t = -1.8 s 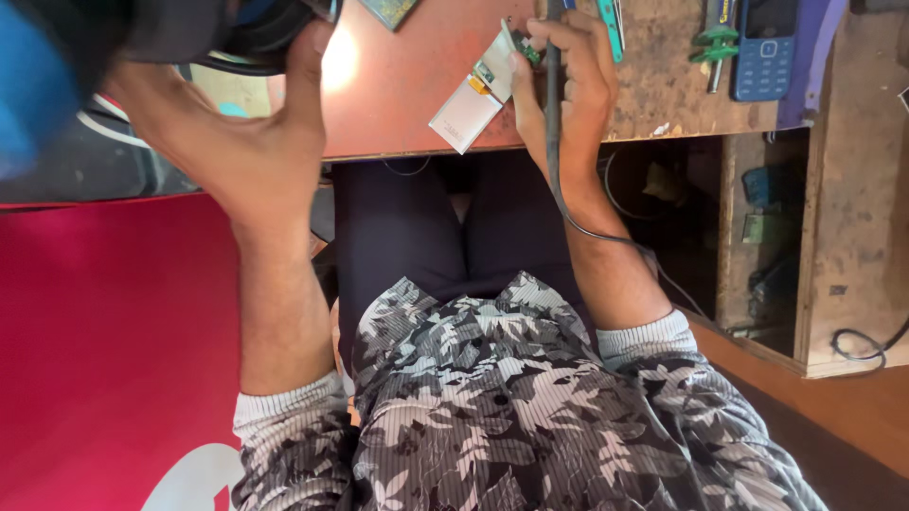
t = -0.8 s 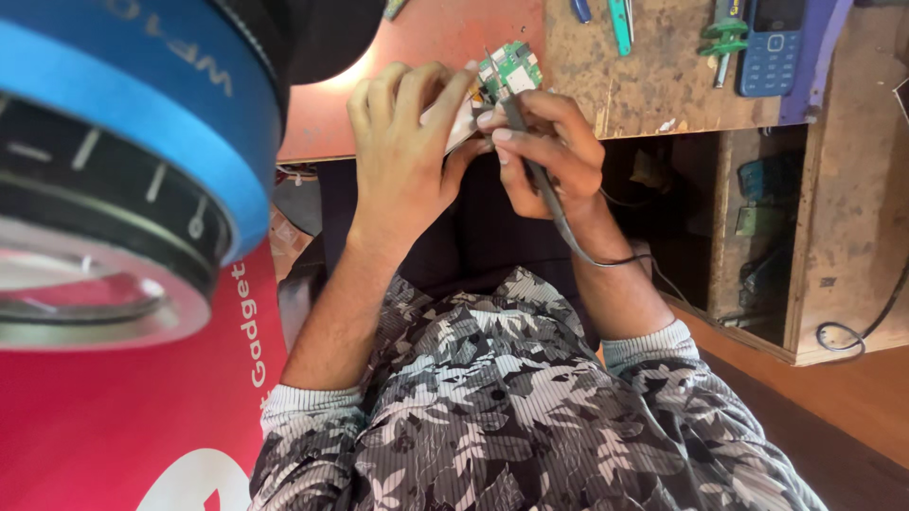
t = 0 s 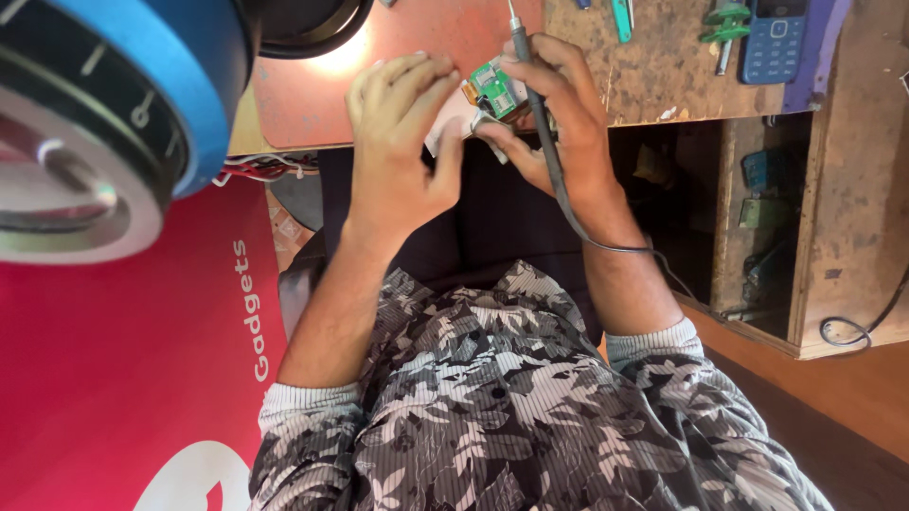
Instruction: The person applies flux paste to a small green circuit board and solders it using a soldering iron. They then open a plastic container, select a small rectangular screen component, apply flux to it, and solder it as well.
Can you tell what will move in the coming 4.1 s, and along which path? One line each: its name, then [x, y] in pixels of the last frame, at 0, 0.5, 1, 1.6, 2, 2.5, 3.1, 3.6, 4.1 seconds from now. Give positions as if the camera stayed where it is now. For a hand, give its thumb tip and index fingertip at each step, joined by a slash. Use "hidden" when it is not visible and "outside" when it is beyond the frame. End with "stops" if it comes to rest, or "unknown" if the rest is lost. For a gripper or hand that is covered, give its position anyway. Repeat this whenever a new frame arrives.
black corded soldering iron: [535, 99] [698, 122] [722, 61] [635, 82] [612, 81] [600, 82] [589, 81] [587, 80] [580, 74]
flux syringe with blue label and green plunger: [731, 10] hidden hidden [562, 88] [540, 94] [533, 94] [529, 95] [528, 96] [522, 98]
left hand: [461, 124]/[455, 76] [486, 110]/[466, 83] [492, 110]/[466, 81] [479, 109]/[451, 87] stops
right hand: [476, 132]/[507, 63] [685, 75]/[697, 36] [731, 30]/outside [609, 88]/[611, 74] [591, 92]/[587, 79] [581, 95]/[578, 77] [565, 95]/[566, 83] [563, 97]/[563, 88] [558, 98]/[556, 89]

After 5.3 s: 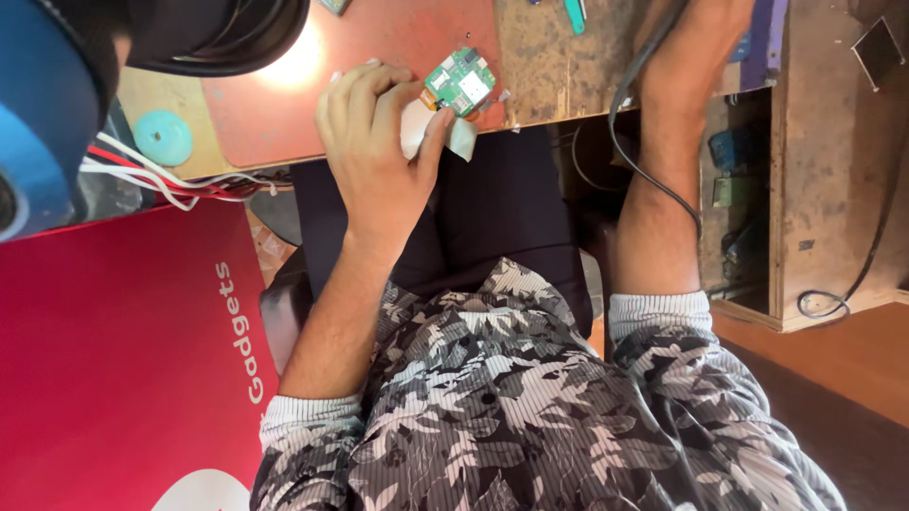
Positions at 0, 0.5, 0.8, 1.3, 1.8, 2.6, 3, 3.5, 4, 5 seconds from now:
black corded soldering iron: hidden [711, 82] [774, 152] [770, 189] [767, 190] [554, 160] [520, 155] stops
left hand: [450, 111]/[416, 86] [452, 111]/[431, 102] [452, 108]/[439, 100] [453, 107]/[433, 88] [457, 108]/[427, 79] [453, 112]/[420, 79] [450, 112]/[415, 84] [450, 117]/[416, 89] [444, 127]/[415, 99] [443, 128]/[419, 106]

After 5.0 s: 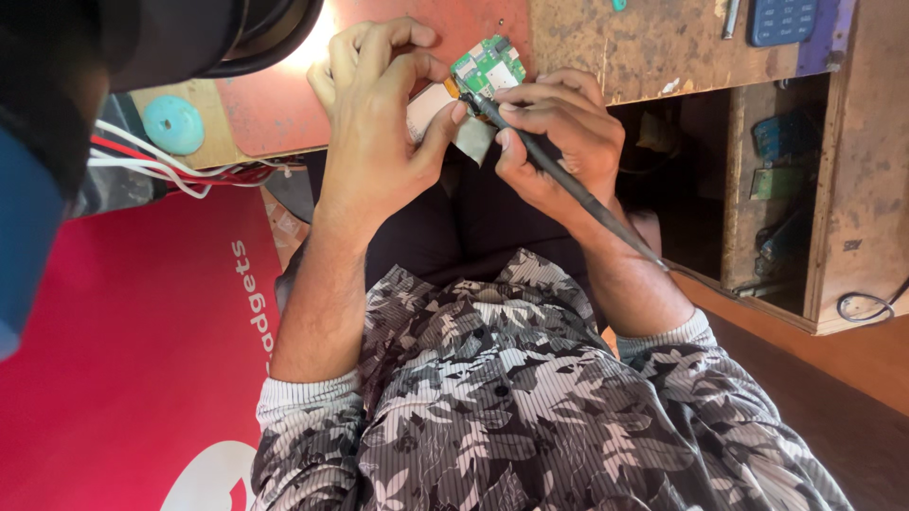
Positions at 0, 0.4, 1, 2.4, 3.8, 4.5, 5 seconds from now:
black corded soldering iron: [537, 150] [520, 157] [514, 162] [510, 161] [828, 176] [805, 172] [536, 165]
right hand: [498, 130]/[511, 117] [491, 134]/[503, 124] [488, 135]/[502, 131] [490, 133]/[499, 130] [849, 129]/[845, 135] [834, 131]/[821, 139] [504, 137]/[512, 121]

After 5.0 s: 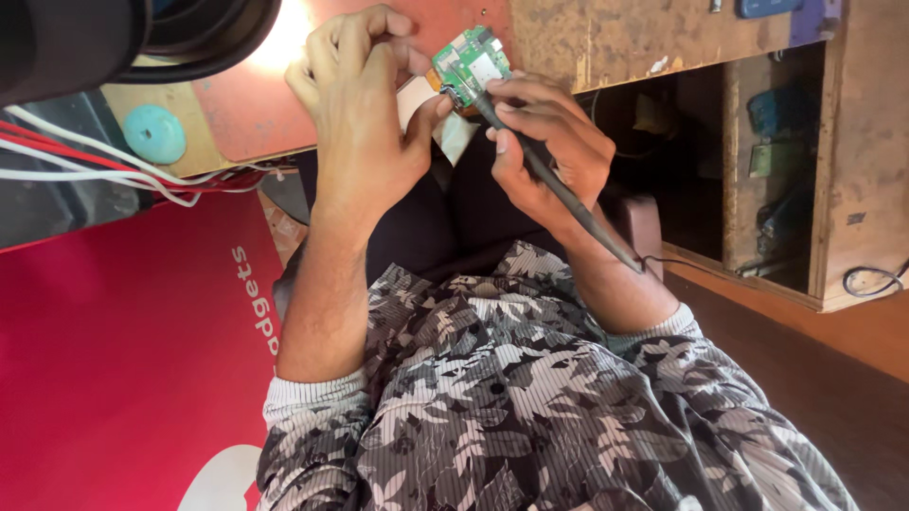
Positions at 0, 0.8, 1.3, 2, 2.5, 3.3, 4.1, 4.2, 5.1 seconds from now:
black corded soldering iron: [528, 156] [517, 151] [502, 153] [503, 154] [497, 151] [499, 156] stops
right hand: [494, 129]/[502, 113] [483, 127]/[490, 114] [472, 127]/[485, 120] [474, 129]/[485, 120] [475, 132]/[483, 122] [474, 136]/[486, 127] stops

